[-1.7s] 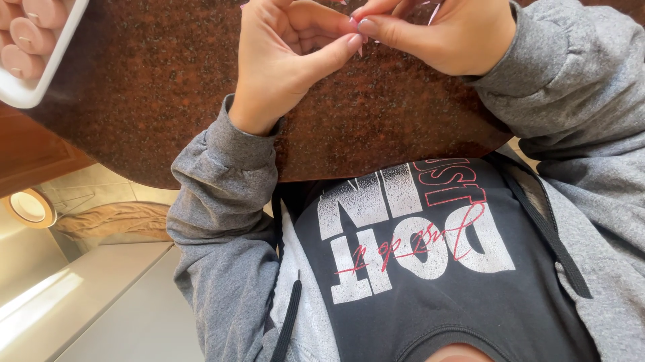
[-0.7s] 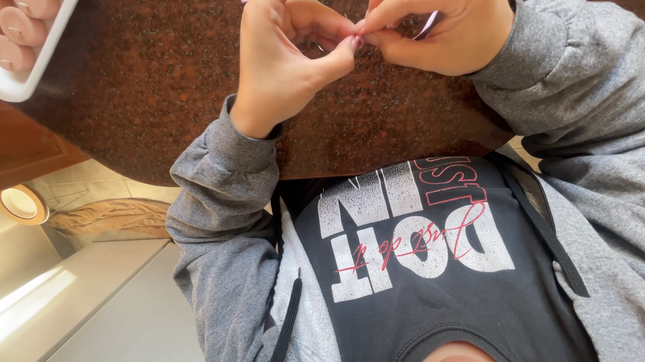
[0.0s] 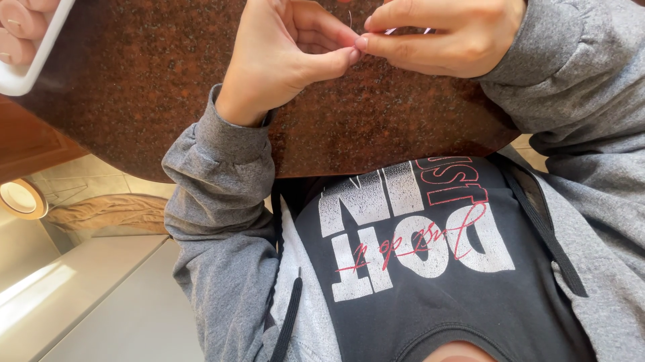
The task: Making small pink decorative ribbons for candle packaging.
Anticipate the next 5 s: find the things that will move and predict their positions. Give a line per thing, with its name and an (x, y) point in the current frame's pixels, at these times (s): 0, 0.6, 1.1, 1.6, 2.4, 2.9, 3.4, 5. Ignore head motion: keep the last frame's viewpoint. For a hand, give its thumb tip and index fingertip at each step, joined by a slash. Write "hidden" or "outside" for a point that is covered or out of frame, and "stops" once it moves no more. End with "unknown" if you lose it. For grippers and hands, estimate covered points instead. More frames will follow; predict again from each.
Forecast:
long thin pink ribbon: (388, 32) (391, 31) (390, 27) (383, 23) (373, 7) (364, 5) (375, 13) outside
left hand: (363, 52)/(359, 47) (366, 39)/(362, 39) (368, 35)/(358, 36) (376, 20)/(372, 19) (373, 19)/(375, 6) (367, 17)/(366, 3) (371, 28)/(369, 25) (372, 16)/(369, 9)
right hand: (388, 50)/(370, 40) (375, 32)/(368, 28) (373, 22)/(378, 20) (389, 10)/(386, 38) unknown

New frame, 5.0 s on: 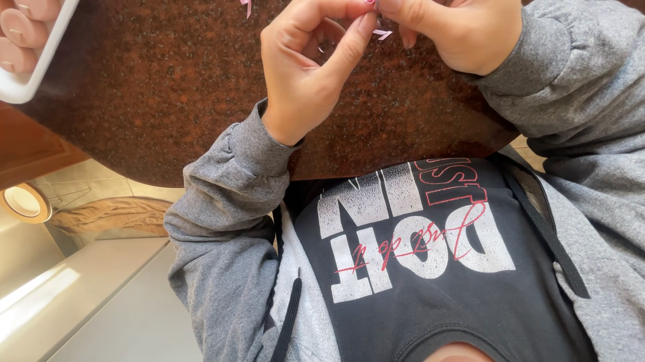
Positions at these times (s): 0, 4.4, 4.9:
left hand: (369, 21)/(367, 14) (359, 26)/(347, 14) (358, 24)/(359, 25)

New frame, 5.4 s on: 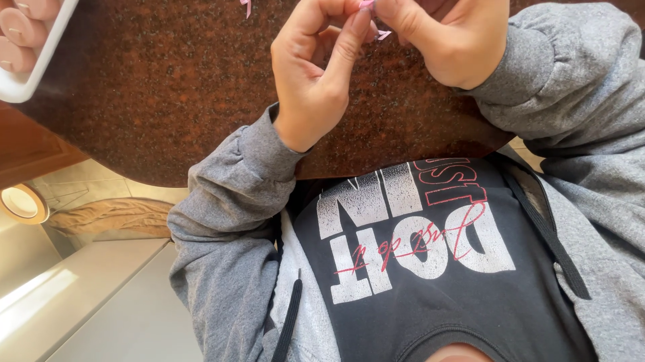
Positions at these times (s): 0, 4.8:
long thin pink ribbon: (367, 4) (424, 28)
left hand: (363, 18)/(366, 18) (348, 41)/(349, 39)
right hand: outside/(408, 31) outside

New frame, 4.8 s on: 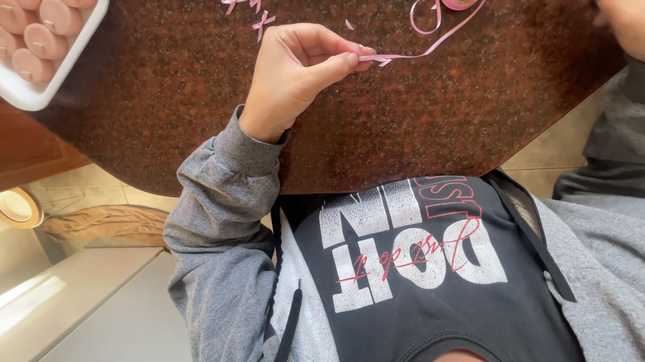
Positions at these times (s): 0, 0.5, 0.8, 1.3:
long thin pink ribbon: (428, 52) (437, 60) (434, 62) (440, 64)
black wick trimmer scissors: hidden (482, 89) (491, 85) (496, 80)
small pink ribbon bow: (361, 54) (364, 66) (372, 81) (372, 92)
left hand: (361, 59)/(361, 57) (372, 70)/(353, 69) (374, 86)/(356, 83) (375, 98)/(355, 95)
right hand: (594, 17)/(589, 19) (546, 104)/(510, 101) (560, 95)/(511, 94) (563, 88)/(522, 87)

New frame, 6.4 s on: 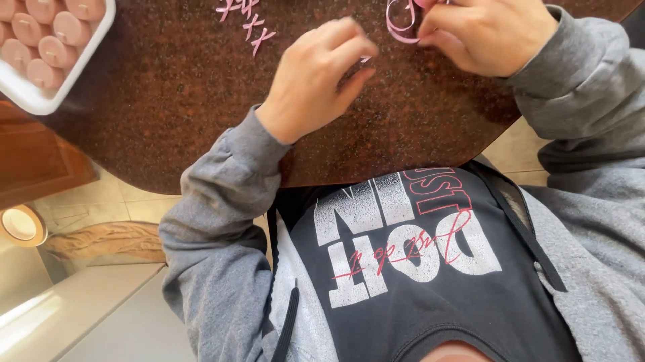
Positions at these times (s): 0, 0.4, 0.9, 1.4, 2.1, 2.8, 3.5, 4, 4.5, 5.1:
long thin pink ribbon: (401, 34) (398, 17) (414, 41) (406, 85) (377, 71) (374, 71) (372, 68) (378, 70) (376, 34) (373, 38)
left hand: (371, 67)/(370, 51) (361, 46)/(375, 40) (367, 59)/(366, 64) (371, 78)/(377, 78) (352, 41)/(362, 20) (354, 46)/(355, 25) (359, 41)/(362, 26) (337, 20)/(333, 22) (344, 25)/(341, 27) (357, 32)/(353, 30)
right hand: (427, 35)/(426, 32) (396, 17)/(404, 23) (416, 25)/(369, 13) (387, 65)/(392, 71) (368, 45)/(367, 40) (362, 35)/(359, 30) (360, 40)/(365, 25) (365, 43)/(357, 40) (386, 18)/(378, 16) (366, 21)/(348, 7)

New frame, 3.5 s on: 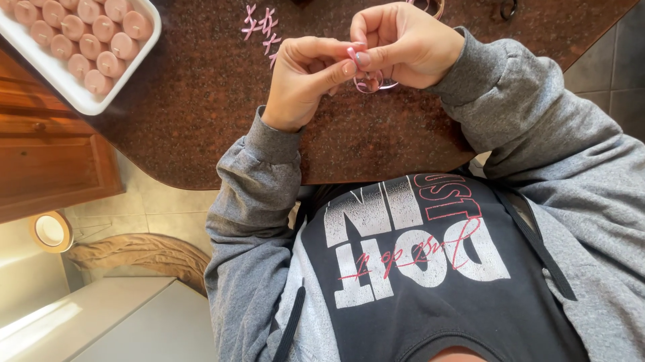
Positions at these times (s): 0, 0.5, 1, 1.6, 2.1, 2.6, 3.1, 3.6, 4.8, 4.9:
long thin pink ribbon: (369, 86) (375, 88) (371, 56) (368, 60) (364, 54) (363, 51) (356, 38) (359, 34) (354, 32) (352, 32)
left hand: (356, 63)/(358, 51) (336, 45)/(332, 47) (341, 49)/(339, 51) (354, 54)/(350, 53) (352, 51)/(350, 51) (355, 53)/(351, 50) (349, 41)/(343, 44) (347, 46)/(348, 34) (346, 43)/(345, 27) (344, 42)/(346, 29)
right hand: (357, 62)/(362, 49) (363, 66)/(356, 63) (380, 43)/(372, 41) (363, 46)/(346, 35) (370, 36)/(363, 32) (362, 49)/(357, 32) (362, 35)/(362, 33) (375, 23)/(363, 25) (371, 27)/(359, 32) (369, 29)/(357, 30)

